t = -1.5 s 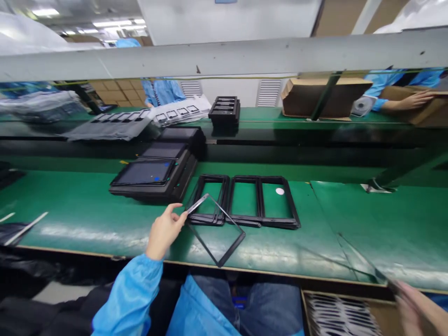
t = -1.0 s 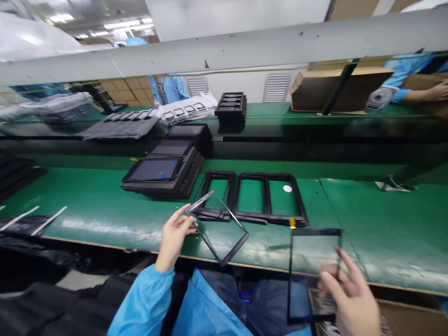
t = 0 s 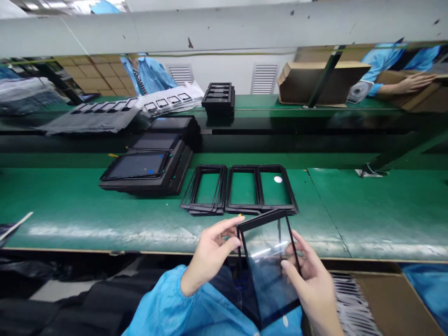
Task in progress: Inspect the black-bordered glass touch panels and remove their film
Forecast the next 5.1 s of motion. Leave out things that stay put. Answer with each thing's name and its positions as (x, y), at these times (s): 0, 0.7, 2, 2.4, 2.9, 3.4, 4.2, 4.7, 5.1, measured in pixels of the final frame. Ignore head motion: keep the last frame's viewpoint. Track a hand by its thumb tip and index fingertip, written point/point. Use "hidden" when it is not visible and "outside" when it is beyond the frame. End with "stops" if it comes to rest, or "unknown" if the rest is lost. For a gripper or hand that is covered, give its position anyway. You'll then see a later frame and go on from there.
black-bordered glass touch panel: (270, 269) (271, 267) (272, 266) (274, 284) (276, 284) (273, 270) (272, 267) (272, 274) (270, 282)
thin black plastic bezel: (267, 266) (271, 267) (272, 266) (274, 284) (276, 284) (273, 270) (272, 267) (272, 274) (270, 282)
left hand: (242, 239)/(242, 218) (247, 239)/(246, 219) (249, 239)/(248, 218) (253, 253)/(256, 235) (251, 250)/(255, 237) (255, 240)/(255, 227) (246, 239)/(238, 226) (275, 253)/(282, 250) (275, 255)/(286, 250)
right hand: (284, 256)/(291, 233) (284, 259)/(290, 236) (286, 261)/(292, 236) (300, 243)/(292, 239) (301, 246)/(294, 245) (311, 250)/(298, 255) (325, 249)/(309, 260) (303, 260)/(297, 252) (291, 257)/(284, 240)

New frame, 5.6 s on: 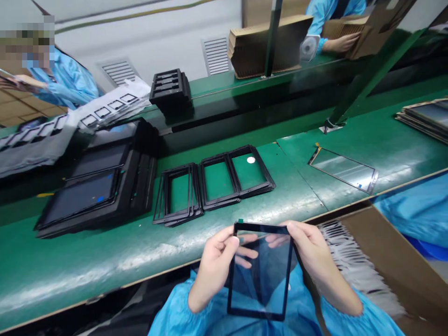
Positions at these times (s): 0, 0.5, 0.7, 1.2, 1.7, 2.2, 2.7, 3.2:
black-bordered glass touch panel: (260, 271) (263, 268) (264, 269) (264, 263) (260, 250) (256, 262) (245, 270) (248, 254)
thin black plastic bezel: (260, 271) (263, 268) (264, 269) (264, 263) (260, 250) (256, 261) (247, 269) (249, 254)
left hand: (241, 234)/(247, 228) (243, 235)/(249, 238) (244, 238)/(248, 247) (249, 246)/(252, 226) (224, 232)/(221, 218) (241, 235)/(247, 232) (253, 244)/(260, 234) (208, 237)/(214, 225)
right hand: (283, 220)/(272, 235) (284, 228)/(273, 244) (283, 233)/(273, 248) (276, 225)/(269, 225) (297, 226)/(292, 217) (288, 233)/(286, 228) (272, 238)/(269, 233) (281, 222)/(280, 217)

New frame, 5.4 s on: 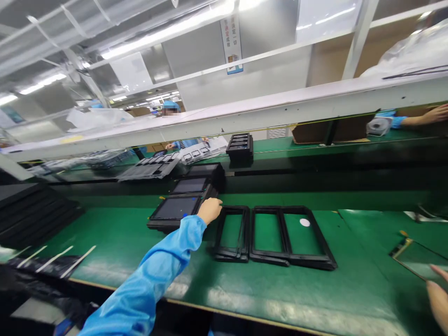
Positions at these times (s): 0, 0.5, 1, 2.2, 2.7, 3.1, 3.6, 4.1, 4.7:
black-bordered glass touch panel: (175, 208) (175, 208) (175, 208) outside (312, 335) outside (308, 335) outside outside
thin black plastic bezel: (230, 231) (232, 229) (233, 225) (303, 322) (310, 331) (310, 334) (307, 332) outside outside

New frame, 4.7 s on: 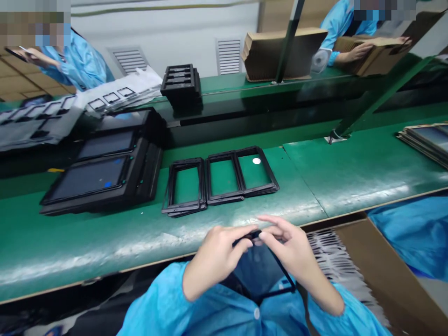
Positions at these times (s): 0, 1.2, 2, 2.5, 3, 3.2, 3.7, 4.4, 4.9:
black-bordered glass touch panel: (259, 268) (258, 243) (249, 261) (251, 260) (256, 262) (260, 264) (262, 242) (267, 234) (273, 224)
thin black plastic bezel: (259, 268) (257, 243) (250, 262) (252, 261) (256, 263) (260, 264) (262, 243) (266, 235) (272, 225)
left hand: (249, 243)/(260, 227) (221, 228)/(217, 220) (249, 239)/(257, 230) (245, 228)/(252, 222) (242, 235)/(250, 226) (251, 252)/(256, 226) (232, 227)/(229, 212) (242, 236)/(242, 228) (253, 239)/(260, 229)
right hand: (262, 231)/(255, 223) (296, 218)/(285, 216) (276, 230)/(272, 227) (281, 222)/(269, 225) (279, 220)/(270, 240) (263, 232)/(260, 248) (304, 213)/(289, 207) (323, 207)/(292, 200) (279, 223)/(284, 201)

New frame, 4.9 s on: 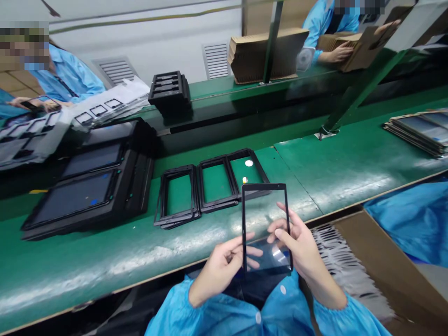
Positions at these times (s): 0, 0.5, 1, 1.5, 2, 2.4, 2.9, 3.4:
black-bordered glass touch panel: (267, 230) (267, 232) (266, 233) (264, 238) (255, 248) (263, 220) (267, 237) (265, 243)
thin black plastic bezel: (267, 230) (267, 232) (266, 233) (264, 238) (255, 248) (263, 220) (267, 237) (265, 243)
left hand: (247, 247)/(255, 235) (249, 253)/(254, 236) (253, 271)/(248, 227) (249, 270)/(247, 233) (236, 228)/(232, 205) (229, 236)/(237, 224) (224, 234)/(232, 228) (232, 233)/(239, 218)
right hand: (273, 227)/(277, 203) (272, 230)/(279, 206) (271, 231)/(278, 205) (268, 232)/(276, 204) (262, 244)/(268, 212) (271, 229)/(274, 215) (272, 244)/(270, 231) (262, 254)/(260, 241)

